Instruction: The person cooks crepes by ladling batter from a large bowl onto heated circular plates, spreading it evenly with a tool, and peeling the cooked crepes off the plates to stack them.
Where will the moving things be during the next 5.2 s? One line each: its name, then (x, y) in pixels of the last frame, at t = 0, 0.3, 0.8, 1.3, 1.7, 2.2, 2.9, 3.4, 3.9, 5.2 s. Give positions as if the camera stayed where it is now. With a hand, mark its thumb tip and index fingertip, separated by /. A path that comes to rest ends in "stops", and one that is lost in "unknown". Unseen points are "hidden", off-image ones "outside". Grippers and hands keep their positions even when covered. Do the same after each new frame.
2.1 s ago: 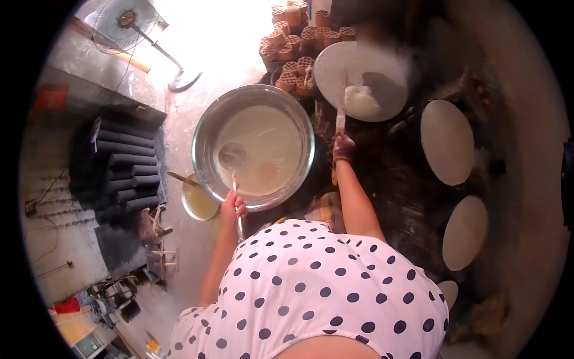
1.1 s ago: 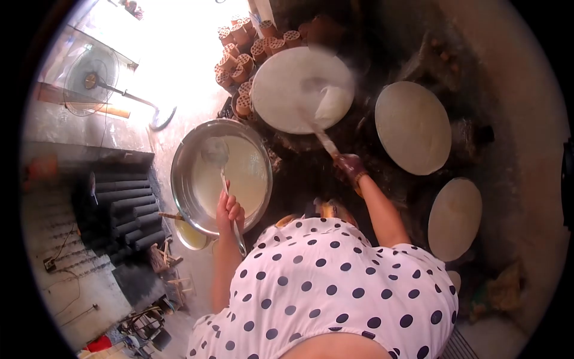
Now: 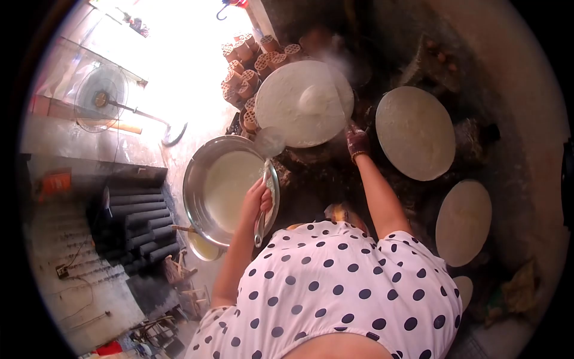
metal ladle: (267, 169) (274, 135) (257, 139) (287, 189) (362, 217) (385, 211) (394, 271) (369, 266) (365, 218) (373, 142)
long wooden spreading spatula: (345, 115) (338, 135) (335, 123) (313, 186) (416, 239) (436, 279) outside (313, 346) (390, 327) (486, 239)
thin round crepe: (464, 223) (464, 223) (464, 223) (464, 223) (464, 223) (464, 223) (464, 223) (464, 223) (464, 223) (450, 200)
left hand: (263, 182)/(269, 173) (276, 142)/(280, 142) (256, 151)/(265, 141) (281, 197)/(289, 192) (323, 217)/(337, 210) (362, 213)/(373, 215) (376, 268)/(384, 269) (357, 261)/(361, 265) (345, 219)/(356, 221) (352, 149)/(367, 150)
right hand: (344, 130)/(346, 125) (351, 149)/(349, 139) (340, 144)/(341, 137) (327, 203)/(331, 194) (387, 257)/(388, 259) (414, 276)/(405, 279) (304, 356)/(304, 353) (324, 326)/(323, 333) (385, 309)/(383, 307) (464, 241)/(463, 245)

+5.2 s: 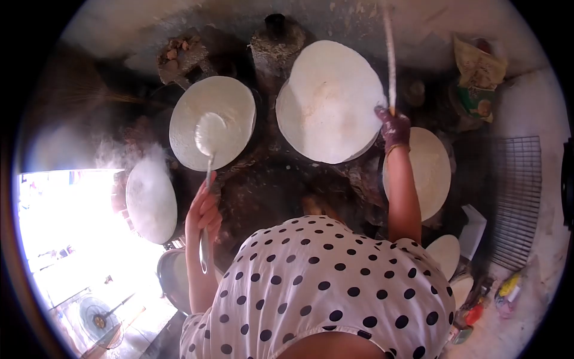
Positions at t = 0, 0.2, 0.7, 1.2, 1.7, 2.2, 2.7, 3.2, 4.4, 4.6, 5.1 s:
metal ladle: (210, 169) (206, 173) (216, 210) (277, 220) (411, 263) (406, 281) (226, 326) (208, 282) (163, 334) (169, 311) (276, 181)
long wooden spreading spatula: (392, 85) (393, 123) (374, 145) (446, 262) (467, 326) (453, 288) (292, 275) (219, 275) (184, 315) (201, 288) (323, 201)
thin round crepe: (332, 101) (331, 110) (333, 114) (383, 232) (460, 299) (453, 292) stops
left hand: (204, 192)/(214, 177) (202, 206)/(207, 186) (215, 234)/(220, 215) (266, 230)/(281, 223) (400, 269)/(405, 266) (393, 295)/(401, 287) (237, 335)/(233, 326) (210, 283)/(211, 279) (164, 336)/(163, 332) (175, 319)/(175, 311) (267, 179)/(275, 180)
right hand: (378, 110)/(382, 113) (378, 127)/(380, 135) (350, 145)/(346, 145) (423, 276)/(424, 270) (469, 314)/(468, 313) (444, 298)/(447, 296) (312, 289)/(306, 279) (223, 275)/(224, 269) (202, 317)/(192, 313) (234, 299)/(223, 293) (342, 239)/(346, 230)

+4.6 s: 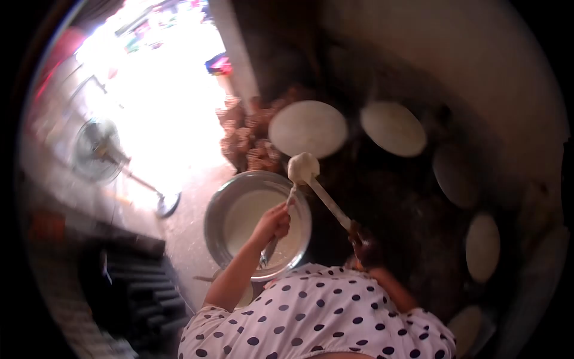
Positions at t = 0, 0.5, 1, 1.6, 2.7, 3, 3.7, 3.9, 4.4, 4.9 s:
metal ladle: (291, 195) (435, 182) (470, 179) (450, 134) (435, 146) (434, 154) (431, 161) (429, 163) stops
long wooden spreading spatula: (334, 208) (433, 224) (475, 204) (462, 193) (463, 173) (466, 174) (464, 175) (458, 170) stops
left hand: (286, 206)/(294, 201) (431, 178)/(435, 181) (469, 179)/(467, 181) (449, 139)/(450, 139) (430, 148)/(433, 150) (429, 156)/(433, 158) (427, 165)/(430, 166) (426, 166)/(428, 167) stops
right hand: (353, 239)/(354, 225) (430, 258)/(436, 253) (471, 225)/(476, 219) (457, 193)/(459, 196) (463, 185)/(464, 185) (466, 185)/(466, 186) (465, 182)/(463, 183) (462, 183)/(461, 183) (463, 194)/(462, 188) (463, 185)/(462, 183)

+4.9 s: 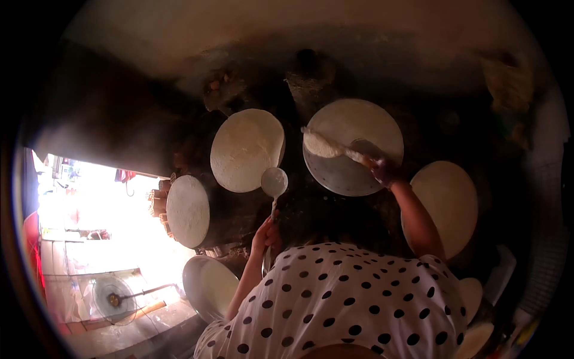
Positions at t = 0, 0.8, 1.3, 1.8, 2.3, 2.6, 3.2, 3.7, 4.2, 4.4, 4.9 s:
metal ladle: (274, 206) (262, 241) (248, 245) (237, 250) (240, 252) (243, 253) (227, 269) (236, 261) (247, 220) (256, 205) (196, 240)
long wooden spreading spatula: (352, 154) (366, 180) (335, 186) (345, 197) (356, 214) (341, 221) (360, 232) (349, 212) (332, 226) (327, 226) (297, 215)
left hand: (268, 221)/(276, 212) (261, 253)/(267, 244) (245, 257)/(251, 249) (234, 262)/(240, 255) (234, 264)/(242, 258) (236, 263)/(246, 257) (221, 280)/(231, 275) (227, 273)/(237, 267) (245, 225)/(251, 229) (261, 212)/(264, 216) (187, 254)/(202, 244)
right hand: (370, 166)/(371, 158) (396, 193)/(393, 183) (327, 198)/(331, 203) (339, 211)/(343, 214) (353, 224)/(351, 226) (343, 225)/(346, 226) (358, 244)/(366, 234) (356, 226)/(363, 220) (337, 257)/(345, 243) (321, 245)/(328, 237) (315, 232)/(322, 226)

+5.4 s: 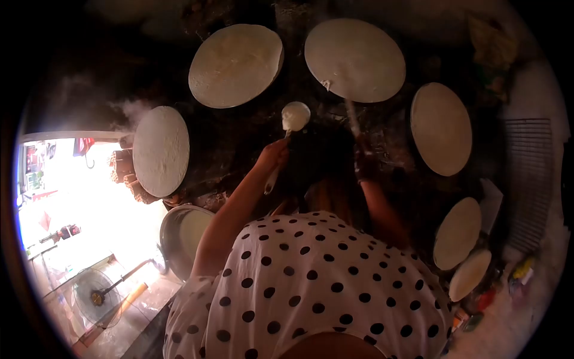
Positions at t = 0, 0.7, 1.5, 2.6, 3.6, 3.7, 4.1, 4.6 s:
metal ladle: (286, 137) (240, 146) (186, 181) (340, 266) (376, 274) (380, 272) (374, 239) (377, 240)
long wooden spreading spatula: (354, 126) (357, 160) (266, 18) (483, 263) (456, 233) (459, 231) (465, 228) (479, 247)
thin round crepe: (235, 66) (235, 66) (231, 59) (463, 275) stops
thin round crepe: (457, 233) (457, 233) (457, 233) (457, 233) (457, 233) (428, 216) (430, 217) (447, 227)
left hand: (284, 139)/(284, 147) (239, 163)/(247, 152) (191, 194)/(192, 183) (327, 276)/(334, 271) (366, 290)/(370, 279) (369, 287)/(375, 276) (367, 244)/(375, 241) (369, 247)/(378, 239)
right hand: (360, 146)/(363, 140) (354, 200)/(363, 188) (262, 36)/(270, 40) (475, 292)/(477, 292) (451, 237)/(448, 240) (455, 234)/(453, 235) (457, 237)/(457, 238) (467, 255)/(466, 252)

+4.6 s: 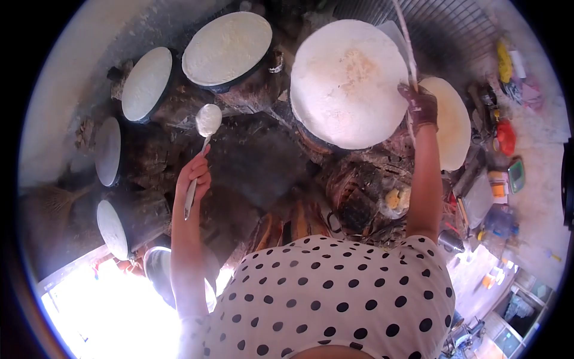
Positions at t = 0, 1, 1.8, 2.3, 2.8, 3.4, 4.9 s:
metal ladle: (204, 146) (227, 170) (176, 267) (184, 252) (130, 316) (121, 270) (87, 176)
long wooden spreading spatula: (412, 67) (412, 123) (157, 247) (169, 241) (122, 275) (123, 236) (120, 143)
thin round crepe: (350, 84) (442, 122) hidden hidden hidden hidden hidden
left hand: (197, 158)/(208, 146) (220, 199)/(231, 180) (178, 268)/(178, 265) (184, 253)/(184, 249) (131, 316)/(131, 313) (122, 272)/(121, 266) (93, 176)/(91, 176)
right hand: (403, 88)/(403, 89) (416, 155)/(422, 148) (154, 244)/(161, 236) (171, 238)/(169, 238) (122, 266)/(120, 269) (129, 228)/(120, 229) (121, 147)/(125, 141)

